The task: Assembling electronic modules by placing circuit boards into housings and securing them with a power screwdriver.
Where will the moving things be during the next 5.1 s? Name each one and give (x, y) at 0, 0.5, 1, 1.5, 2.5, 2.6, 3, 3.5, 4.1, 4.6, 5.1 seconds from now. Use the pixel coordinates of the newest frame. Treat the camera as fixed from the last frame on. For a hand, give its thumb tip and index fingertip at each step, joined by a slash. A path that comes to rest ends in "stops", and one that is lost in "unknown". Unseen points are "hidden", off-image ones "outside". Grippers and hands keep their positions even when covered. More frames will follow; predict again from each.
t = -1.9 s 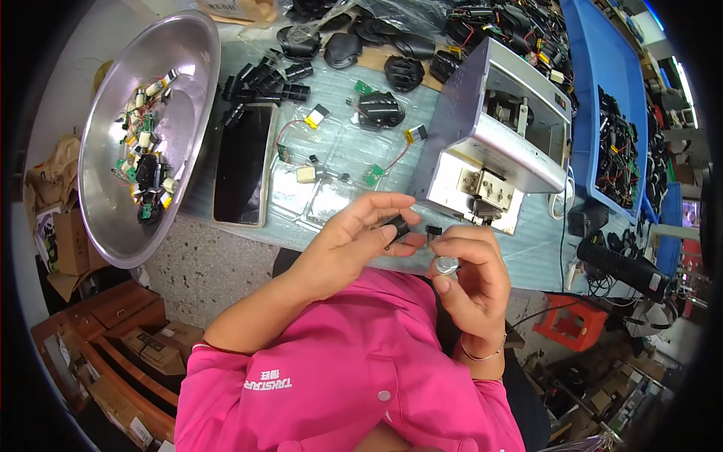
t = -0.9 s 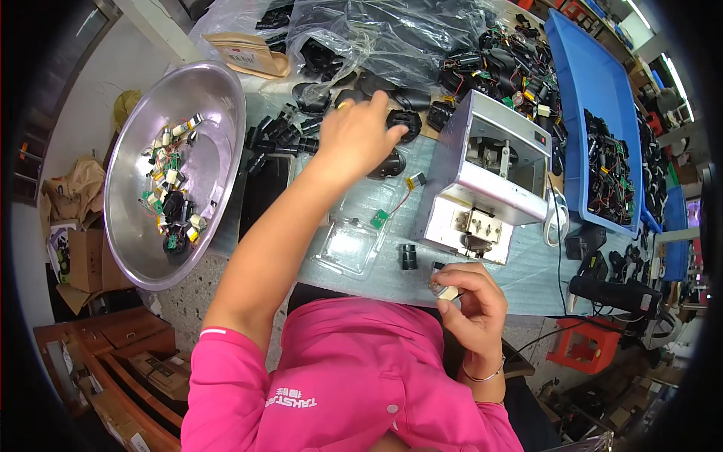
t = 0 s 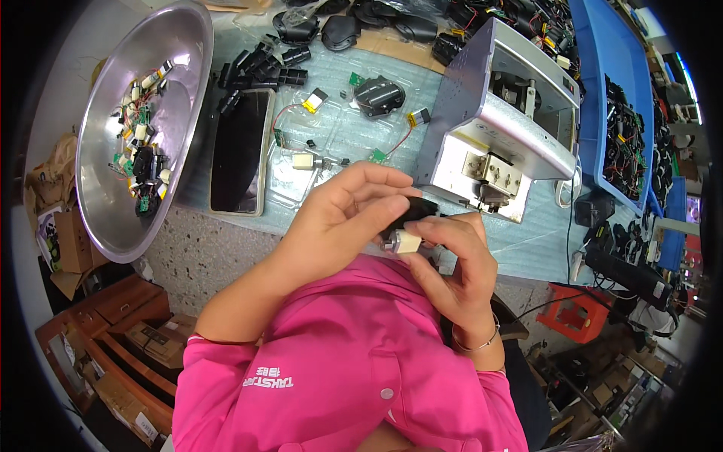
black half-cylinder plastic cover: (407, 205) (407, 205) (407, 205) (407, 205) (392, 239) (392, 239) (390, 238) (388, 246) (422, 263) hidden hidden
wired motor, circuit board and battery module: (406, 241) (413, 240) (399, 233) (380, 258) (390, 224) (390, 224) (389, 224) (431, 243) (447, 264) (447, 267) (464, 239)
black oval plastic housing: (411, 211) (405, 221) (390, 225) (374, 251) (381, 224) (381, 224) (383, 225) (379, 225) (419, 246) (411, 255) (427, 243)
left hand: (395, 216)/(407, 180) (383, 220)/(401, 193) (387, 248)/(395, 210) (372, 266)/(373, 237) (370, 248)/(383, 193) (371, 247)/(384, 193) (375, 240)/(385, 200) (364, 225)/(377, 192) (410, 252)/(416, 218) (401, 263)/(402, 226) (431, 261)/(433, 234)
right hand: (407, 257)/(423, 229) (410, 254)/(428, 233) (402, 255)/(407, 235) (447, 241)/(450, 223) (401, 254)/(408, 219) (401, 253)/(407, 220) (392, 255)/(404, 222) (421, 250)/(426, 229) (581, 276)/(595, 271) (572, 286)/(592, 289) (637, 285)/(645, 288)

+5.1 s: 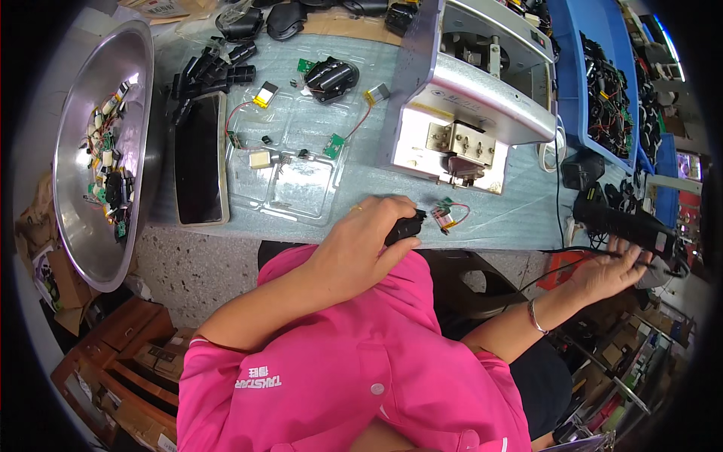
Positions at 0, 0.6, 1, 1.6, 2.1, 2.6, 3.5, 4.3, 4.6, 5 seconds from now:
wired motor, circuit board and battery module: (444, 216) (438, 198) stops
black oval plastic housing: (402, 226) (402, 221) (409, 218) (416, 217) (415, 217) (415, 217) (405, 218) (410, 218) stops
black power screwdriver: (626, 226) (626, 226) (633, 239) (625, 226) (612, 252) (611, 261) (565, 277) (529, 284) (534, 283) (538, 289)
left hand: (410, 244)/(408, 215) (392, 251)/(400, 217) (396, 243)/(409, 219) (399, 245)/(413, 219) (398, 245)/(411, 220) (399, 244)/(412, 219) (409, 246)/(408, 197) (401, 232)/(404, 220) (405, 234)/(407, 222) (408, 237)/(408, 224)
right hand: (636, 249)/(644, 250) (608, 215)/(641, 237) (650, 238)/(665, 198) (597, 238)/(639, 173) (589, 264)/(636, 219) (597, 275)/(642, 225) (604, 302)/(650, 250) (571, 304)/(618, 258) stops

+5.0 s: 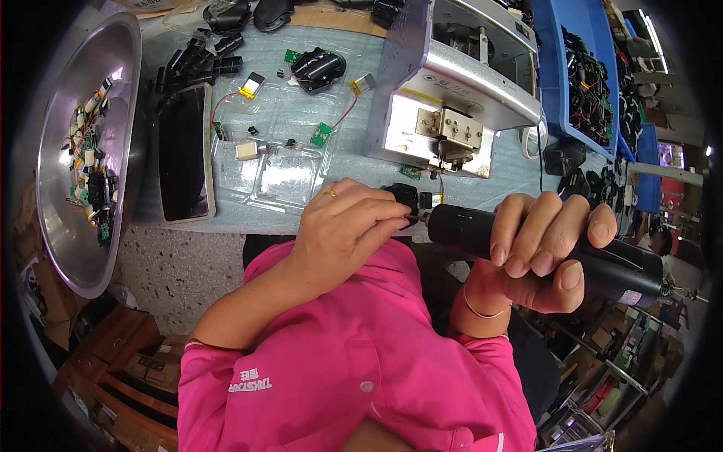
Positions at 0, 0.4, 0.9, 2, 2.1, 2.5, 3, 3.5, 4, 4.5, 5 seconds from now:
black power screwdriver: (547, 249) (552, 248) (560, 246) (580, 219) (582, 221) (583, 216) (587, 174) (592, 202) (584, 218) (567, 233) (546, 235)
left hand: (398, 225)/(398, 212) (393, 225)/(392, 214) (375, 212)/(398, 223) (265, 289)/(254, 283) (277, 287)/(265, 280) (364, 268)/(364, 258) (372, 258)/(366, 250) (402, 231)/(404, 208) (412, 221)/(417, 188) (410, 217)/(405, 204) (393, 233)/(393, 200)
right hand: (572, 277)/(610, 231) (581, 274)/(620, 226) (592, 271)/(629, 222) (582, 226)/(624, 177) (581, 231)/(623, 179) (592, 225)/(636, 179) (593, 169)/(621, 111) (603, 191)/(640, 140) (618, 221)/(650, 166) (601, 246)/(638, 180) (550, 249)/(584, 192)

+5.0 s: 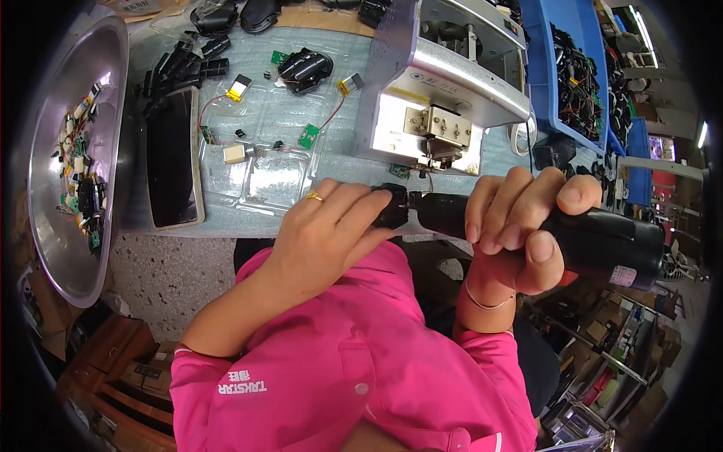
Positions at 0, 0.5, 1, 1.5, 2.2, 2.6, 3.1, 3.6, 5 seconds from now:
black power screwdriver: (539, 232) (527, 216) (521, 206) (517, 229) (569, 214) (569, 203) (570, 161) (572, 200) (548, 236)
left hand: (383, 234)/(383, 200) (375, 236)/(378, 206) (373, 233)/(379, 207) (375, 234)/(380, 206) (383, 227)/(385, 200) (383, 228)/(386, 201) (382, 227)/(386, 199) (387, 231)/(387, 196) (388, 224)/(392, 211)
right hand: (543, 246)/(577, 187) (499, 204)/(534, 160) (471, 193)/(503, 148) (423, 217)/(477, 188) (586, 216)/(631, 173) (585, 197)/(624, 151) (583, 154)/(605, 94) (589, 199)/(638, 154) (561, 258)/(600, 196)

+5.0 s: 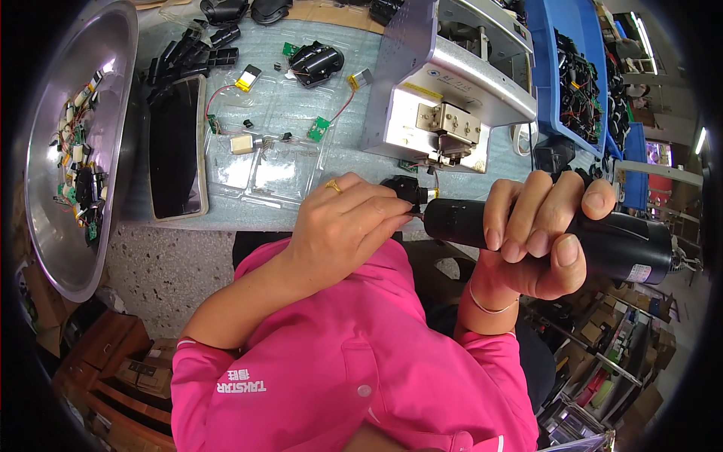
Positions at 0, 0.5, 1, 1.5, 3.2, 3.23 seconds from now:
black oval plastic housing: (400, 194) (394, 196) (396, 195) (397, 196) (610, 103) (611, 104)
black power screwdriver: (549, 234) (531, 229) (524, 226) (518, 247) (584, 181) (584, 181)
left hand: (395, 219)/(400, 206) (384, 229)/(392, 196) (383, 226)/(394, 195) (384, 226)/(394, 196) (258, 86)/(254, 55) (257, 88)/(252, 59)
right hand: (570, 250)/(606, 192) (518, 236)/(549, 181) (480, 224)/(521, 185) (436, 246)/(485, 221) (598, 92)/(612, 99) (604, 97)/(615, 104)

